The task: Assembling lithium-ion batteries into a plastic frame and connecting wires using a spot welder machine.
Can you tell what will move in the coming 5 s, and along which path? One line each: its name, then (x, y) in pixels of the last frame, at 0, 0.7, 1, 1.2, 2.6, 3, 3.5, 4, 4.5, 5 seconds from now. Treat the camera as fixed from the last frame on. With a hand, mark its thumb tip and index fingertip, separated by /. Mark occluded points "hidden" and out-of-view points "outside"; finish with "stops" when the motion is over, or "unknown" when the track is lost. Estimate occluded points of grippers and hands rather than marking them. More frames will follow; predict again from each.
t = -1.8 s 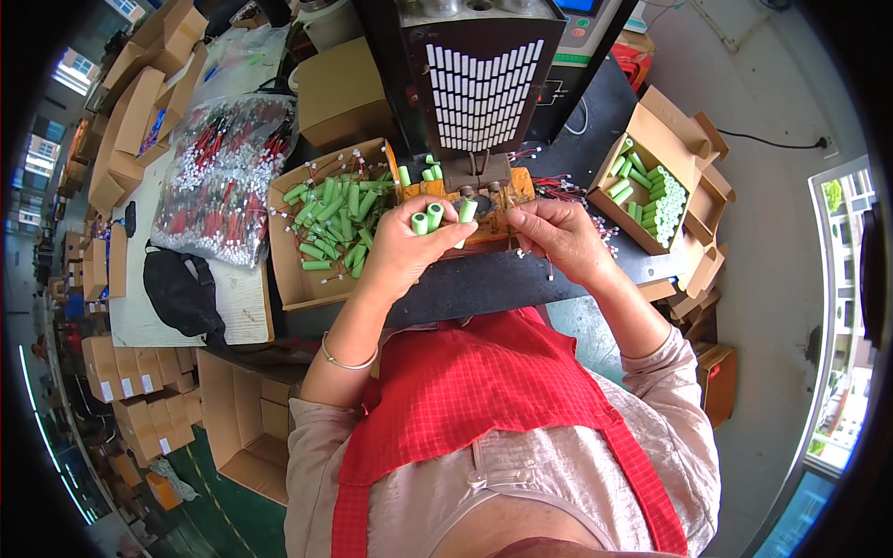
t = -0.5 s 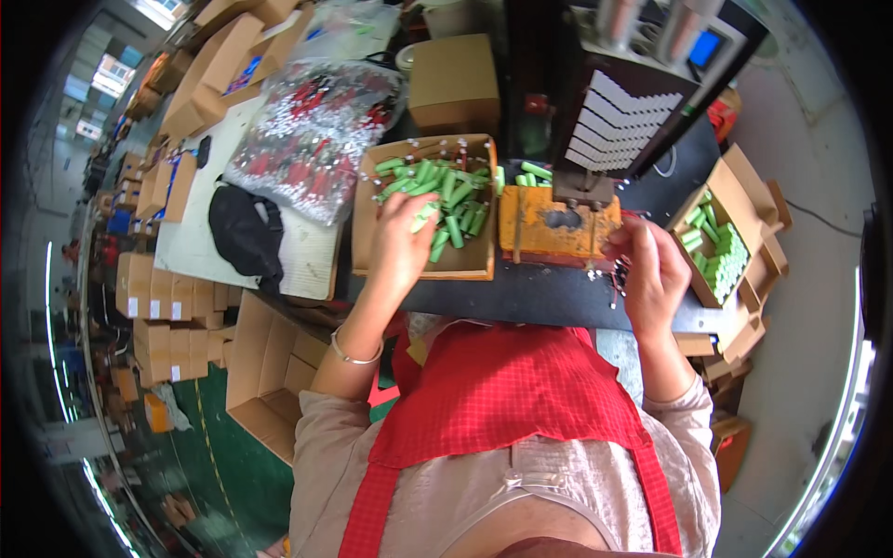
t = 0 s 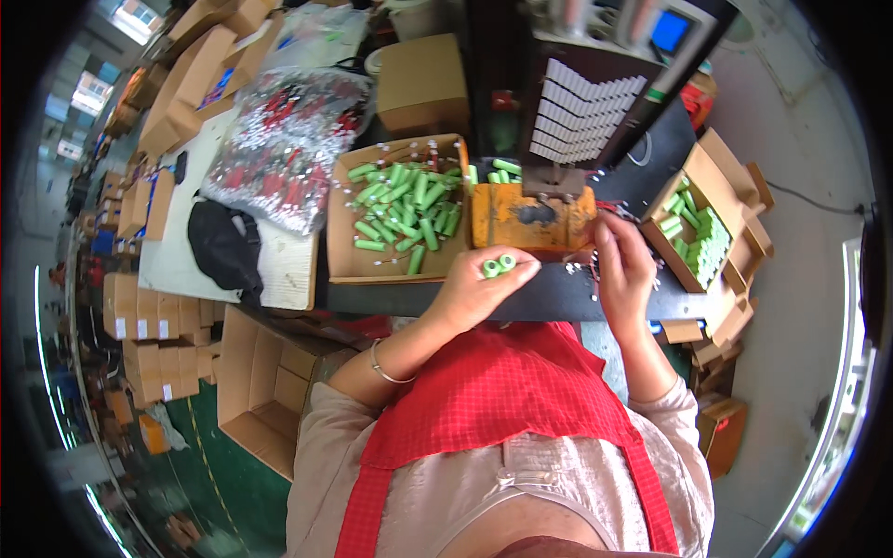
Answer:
first handful of green batteries: (497, 265) (524, 218) (530, 216) (531, 217) (515, 214) (395, 206) (500, 211) (541, 207) (530, 210) (529, 211)
red-black wire with white connector: (586, 254) (563, 229) (560, 227) (561, 229) (557, 215) hidden hidden hidden hidden hidden
red-black wire with white connector: hidden hidden hidden hidden hidden (634, 233) (634, 220) (564, 235) (566, 248) (569, 244)
left hand: (531, 268)/(530, 263) (543, 224)/(538, 205) (542, 220)/(543, 203) (542, 214)/(538, 203) (526, 218)/(523, 200) (422, 198)/(410, 178) (505, 224)/(502, 201) (537, 218)/(540, 201) (531, 222)/(529, 204) (530, 221)/(526, 208)
right hand: (602, 234)/(604, 214) (567, 216)/(560, 230) (561, 212)/(555, 227) (560, 214)/(553, 226) (573, 206)/(564, 220) (631, 240)/(633, 242) (638, 226)/(641, 223) (560, 216)/(559, 221) (567, 250)/(561, 248) (567, 245)/(564, 238)

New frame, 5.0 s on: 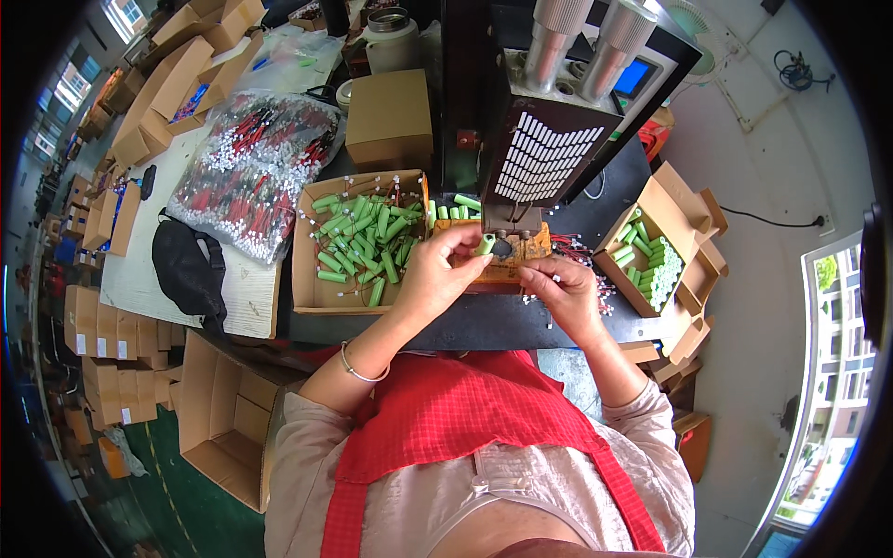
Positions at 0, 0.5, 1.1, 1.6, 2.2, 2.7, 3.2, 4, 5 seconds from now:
second handful of green batteries: hidden hidden hidden hidden hidden hidden (623, 266) (523, 352) (496, 298)
red-black wire with white connector: hidden hidden hidden hidden hidden hidden hidden (586, 279) (525, 308)
left hand: (486, 255)/(483, 243) (492, 255)/(491, 236) (492, 252)/(493, 237) (491, 255)/(490, 242) (601, 310)/(619, 295) (605, 295)/(620, 273) (622, 268)/(624, 253) (536, 347)/(538, 334) (513, 301)/(513, 282)
right hand: (522, 277)/(519, 270) (531, 255)/(529, 250) (528, 246)/(525, 238) (523, 251)/(520, 245) (631, 273)/(633, 262) (621, 267)/(625, 264) (632, 276)/(633, 264) (595, 295)/(590, 282) (535, 311)/(524, 311)

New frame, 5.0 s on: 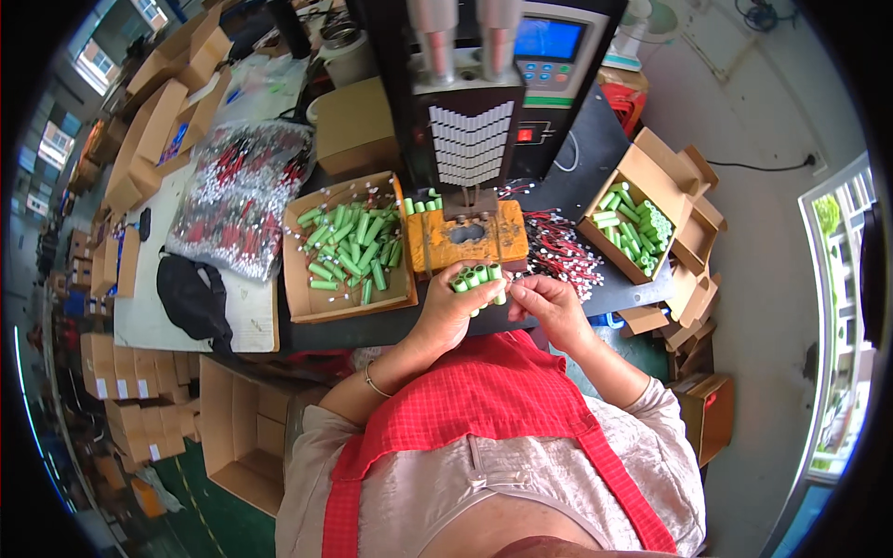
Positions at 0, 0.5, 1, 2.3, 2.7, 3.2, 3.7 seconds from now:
second handful of green batteries: (477, 282) (454, 241) (449, 241) (453, 243) (453, 243) (366, 224) (393, 236)
red-black wire with white connector: (509, 289) (509, 260) (506, 260) (497, 258) (499, 257) hidden hidden
red-black wire with white connector: hidden hidden hidden hidden hidden (544, 284) (564, 279)
left hand: (493, 283)/(492, 265) (469, 243)/(459, 226) (467, 239)/(458, 227) (469, 246)/(456, 229) (468, 240)/(456, 233) (389, 221)/(378, 208) (419, 236)/(412, 219)
right hand: (519, 290)/(509, 292) (515, 262)/(515, 261) (509, 263)/(510, 261) (496, 249)/(492, 250) (490, 241)/(489, 245) (550, 282)/(555, 282) (568, 281)/(571, 280)

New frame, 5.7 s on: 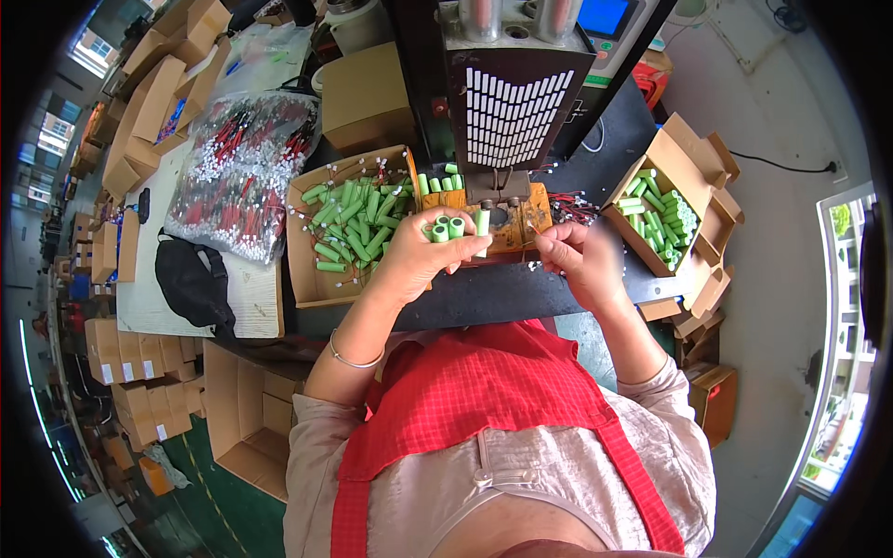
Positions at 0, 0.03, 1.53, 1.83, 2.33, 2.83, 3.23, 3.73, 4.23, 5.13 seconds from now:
second handful of green batteries: (455, 229) (456, 227) (384, 240) (433, 227) (483, 237) (477, 221) (479, 218) (453, 225) (477, 219) (371, 224)
red-black wire with white connector: hidden hidden (597, 229) (609, 218) (528, 260) (524, 246) (507, 236) (521, 244) (519, 236) hidden
left hand: (483, 246)/(480, 225) (484, 244)/(479, 225) (396, 232)/(394, 214) (453, 230)/(452, 214) (509, 247)/(502, 221) (493, 228)/(483, 211) (492, 226)/(484, 213) (480, 238)/(478, 220) (489, 224)/(486, 208) (392, 221)/(388, 201)
right hand: (542, 241)/(536, 241) (540, 239)/(534, 240) (601, 233)/(603, 231) (617, 213)/(616, 213) (543, 267)/(535, 271) (523, 234)/(514, 246) (509, 229)/(496, 247) (524, 249)/(518, 243) (509, 210)/(508, 230) (621, 254)/(615, 247)

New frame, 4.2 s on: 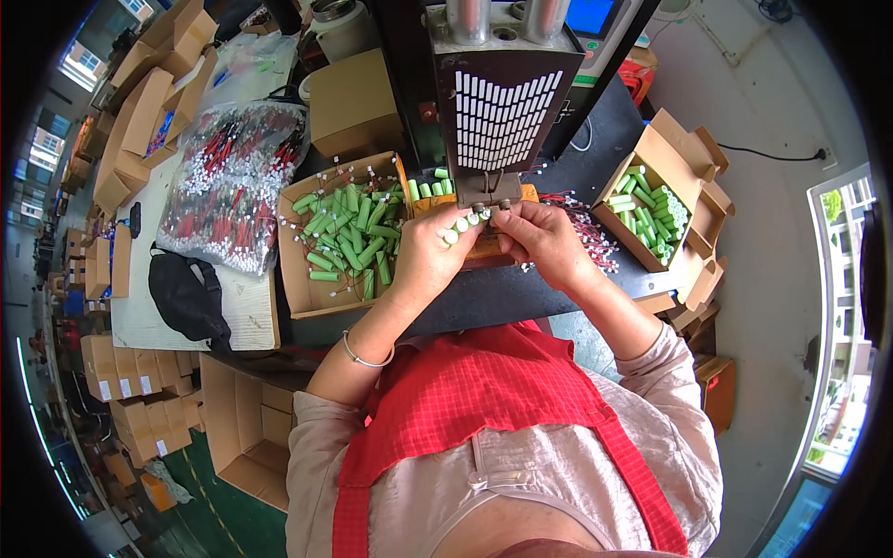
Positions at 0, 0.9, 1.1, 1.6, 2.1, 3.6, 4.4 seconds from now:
second handful of green batteries: (467, 223) (362, 232) (383, 231) (468, 243) (465, 230) (463, 223) (417, 216)
red-black wire with white connector: hidden (607, 246) (606, 250) (544, 277) (515, 248) (508, 235) hidden
left hand: (480, 227)/(477, 211) (383, 229)/(378, 208) (405, 231)/(397, 208) (496, 252)/(491, 219) (486, 236)/(478, 216) (478, 231)/(475, 210) (433, 215)/(427, 197)
right hand: (499, 212)/(499, 233) (613, 252)/(607, 244) (614, 250)/(612, 248) (554, 287)/(553, 285) (514, 236)/(509, 244) (503, 213)/(500, 230) (540, 199)/(531, 203)

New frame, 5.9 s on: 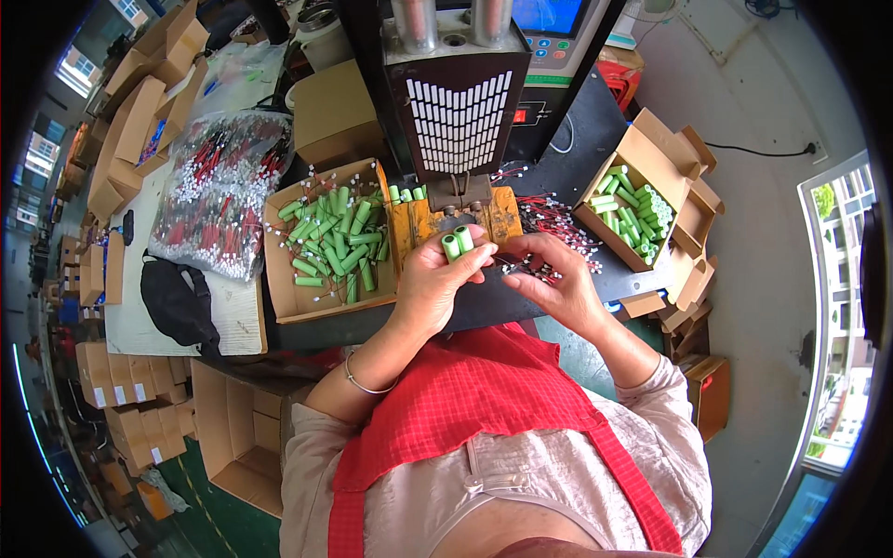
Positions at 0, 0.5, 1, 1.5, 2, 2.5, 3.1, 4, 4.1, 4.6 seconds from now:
second handful of green batteries: (458, 244) (452, 225) (443, 237) (442, 225) (450, 224) (336, 224) (407, 220) (460, 211) (462, 217) (456, 226)
red-black wire with white connector: (508, 262) (494, 242) (500, 257) (495, 246) (493, 243) hidden hidden hidden hidden hidden
red-black wire with white connector: hidden hidden hidden hidden hidden (560, 200) (551, 178) (493, 236) (494, 241) (498, 257)
left hand: (482, 250)/(480, 231) (467, 232)/(460, 219) (460, 239)/(454, 221) (456, 233)/(450, 209) (459, 229)/(457, 214) (353, 219)/(349, 203) (421, 227)/(413, 201) (458, 223)/(455, 209) (458, 228)/(454, 217) (456, 246)/(456, 233)
right hand: (511, 277)/(514, 256) (486, 220)/(485, 229) (515, 225)/(495, 234) (489, 227)/(487, 243) (480, 226)/(478, 225) (565, 201)/(565, 194) (559, 187)/(559, 175) (489, 215)/(483, 212) (490, 219)/(481, 218) (504, 263)/(497, 260)

